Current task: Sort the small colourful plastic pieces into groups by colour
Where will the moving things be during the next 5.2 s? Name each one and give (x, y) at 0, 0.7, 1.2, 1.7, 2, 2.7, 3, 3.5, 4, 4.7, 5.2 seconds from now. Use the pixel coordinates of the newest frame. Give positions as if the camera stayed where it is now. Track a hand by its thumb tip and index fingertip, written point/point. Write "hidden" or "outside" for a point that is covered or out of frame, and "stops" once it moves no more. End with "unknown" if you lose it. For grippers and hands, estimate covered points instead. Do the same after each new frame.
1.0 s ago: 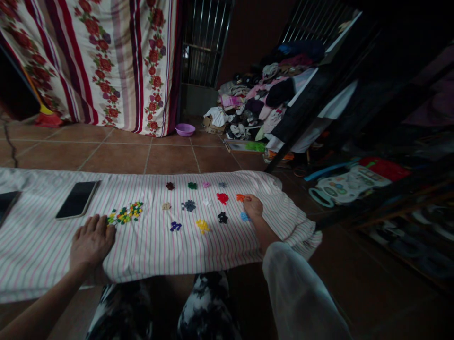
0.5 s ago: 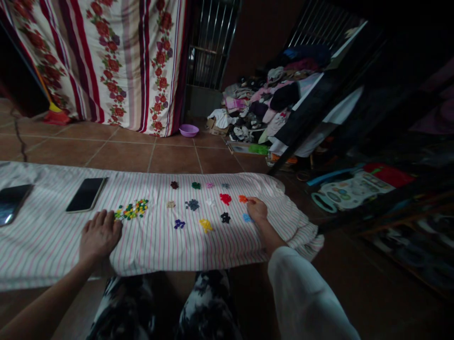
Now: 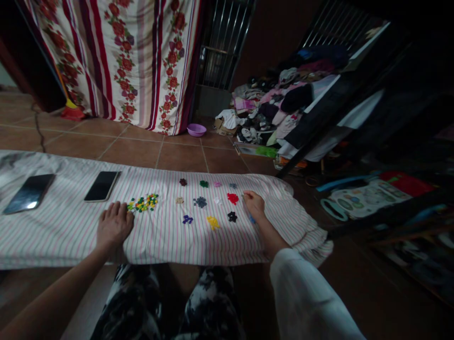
small green plastic piece: hidden hidden hidden hidden (140, 198) (149, 193) (160, 191) (179, 188) (194, 185) (206, 183) (207, 182)
right hand: (246, 196)/(242, 194) (180, 198)/(173, 198) (155, 200)/(149, 201) (143, 199)/(139, 199) (142, 200)/(140, 201) (151, 195)/(149, 196) (160, 193)/(160, 194) (179, 188)/(179, 190) (196, 186)/(192, 186) (209, 186)/(204, 183) (211, 184)/(207, 182)

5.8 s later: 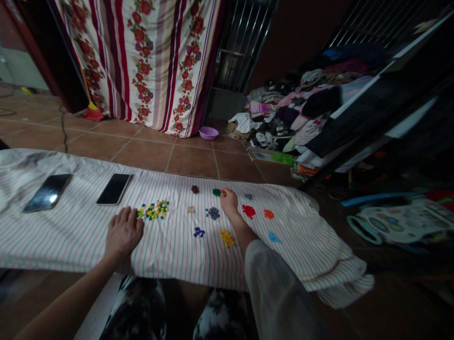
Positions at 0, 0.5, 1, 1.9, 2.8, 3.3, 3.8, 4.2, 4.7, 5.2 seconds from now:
small green plastic piece: hidden hidden hidden (168, 201) (221, 192) (219, 194) (218, 194) (217, 192) hidden hidden
right hand: (224, 194)/(219, 190) (206, 196)/(199, 195) (176, 201)/(171, 200) (172, 203)/(167, 202) (223, 195)/(220, 192) (222, 198)/(219, 196) (222, 199)/(217, 196) (222, 200)/(216, 199) (200, 197)/(194, 196) (169, 207)/(166, 209)

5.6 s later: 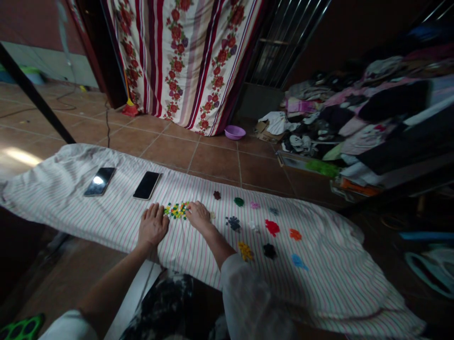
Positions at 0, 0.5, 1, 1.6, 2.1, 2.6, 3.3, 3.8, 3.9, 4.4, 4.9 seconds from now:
small green plastic piece: (187, 208) (189, 207) (195, 205) (235, 204) (242, 205) (242, 205) (241, 203) hidden hidden hidden hidden
right hand: (188, 211)/(187, 210) (189, 210)/(188, 208) (197, 208)/(195, 205) (237, 206)/(235, 204) (244, 210)/(243, 207) (245, 211)/(242, 207) (250, 212)/(245, 208) (249, 213)/(243, 209) (249, 213)/(244, 209) (239, 214)/(233, 210) (200, 210)/(194, 208)

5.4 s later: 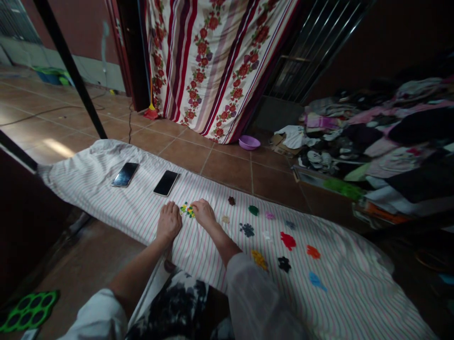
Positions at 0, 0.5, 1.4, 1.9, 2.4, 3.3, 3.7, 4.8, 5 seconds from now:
small green plastic piece: hidden (189, 208) (190, 205) (207, 205) (245, 212) (258, 213) (256, 212) hidden hidden
right hand: (194, 207)/(190, 207) (194, 210)/(190, 209) (194, 208)/(189, 205) (210, 209)/(205, 205) (247, 215)/(242, 209) (260, 221)/(256, 212) (261, 221)/(256, 211) (252, 212)/(247, 206) (221, 208)/(216, 204)

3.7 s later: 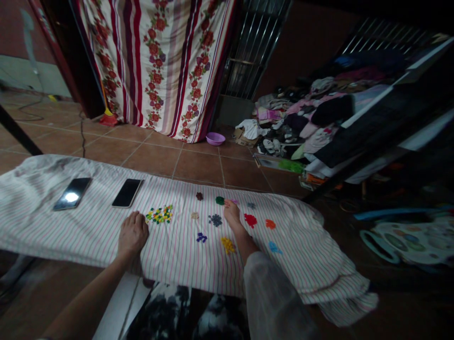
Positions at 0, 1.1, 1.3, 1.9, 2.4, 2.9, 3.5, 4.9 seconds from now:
small green plastic piece: hidden hidden hidden (147, 214) (146, 214) (150, 213) (182, 202) (221, 201)
right hand: (227, 208)/(223, 200) (217, 202)/(213, 197) (188, 205)/(183, 203) (148, 216)/(145, 216) (150, 216)/(145, 216) (153, 214)/(149, 212) (184, 205)/(181, 202) (224, 203)/(220, 200)

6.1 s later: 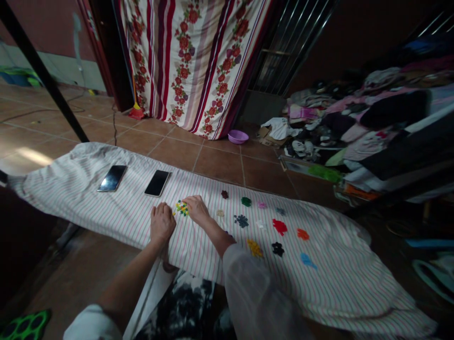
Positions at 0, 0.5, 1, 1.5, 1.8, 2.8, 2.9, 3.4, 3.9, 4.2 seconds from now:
small green plastic piece: hidden (178, 201) (180, 200) (216, 198) (242, 201) (244, 200) hidden hidden hidden hidden
right hand: (188, 204)/(181, 202) (181, 203)/(174, 204) (182, 202)/(178, 202) (217, 199)/(215, 200) (243, 202)/(241, 199) (246, 202)/(242, 200) (246, 202)/(241, 200) (215, 203)/(210, 201) (193, 206)/(188, 204) (190, 204)/(186, 201)

